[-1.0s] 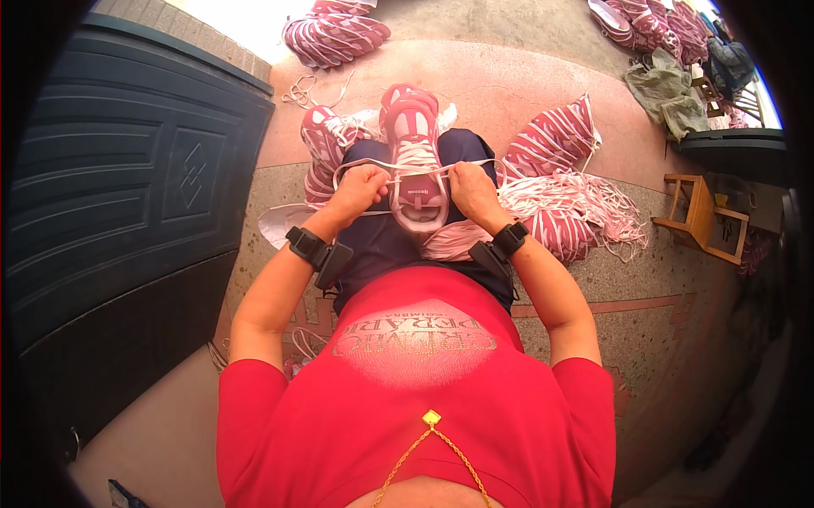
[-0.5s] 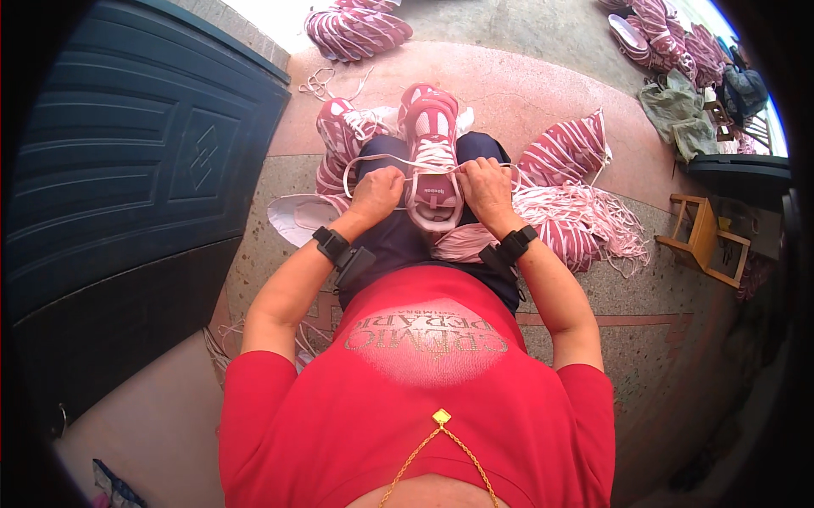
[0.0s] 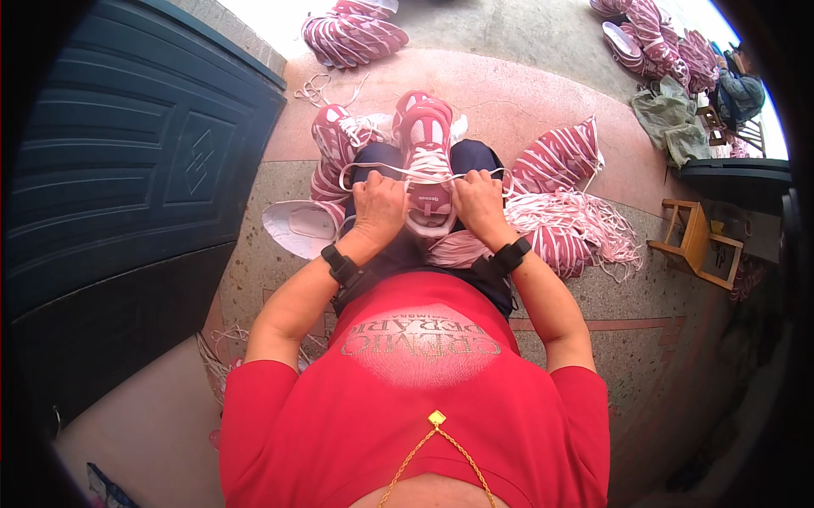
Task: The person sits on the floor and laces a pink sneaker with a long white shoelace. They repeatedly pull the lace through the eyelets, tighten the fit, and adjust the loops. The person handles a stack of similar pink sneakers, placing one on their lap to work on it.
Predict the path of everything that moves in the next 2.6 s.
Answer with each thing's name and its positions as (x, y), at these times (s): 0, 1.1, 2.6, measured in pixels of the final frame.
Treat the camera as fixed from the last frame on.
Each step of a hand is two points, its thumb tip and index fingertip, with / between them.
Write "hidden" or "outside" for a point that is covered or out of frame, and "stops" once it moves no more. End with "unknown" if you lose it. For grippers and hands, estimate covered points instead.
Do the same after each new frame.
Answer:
left hand: (409, 196)/(399, 191) (416, 154)/(418, 144) (327, 110)/(333, 115)
right hand: (449, 191)/(459, 190) (575, 112)/(562, 112) (493, 176)/(488, 174)

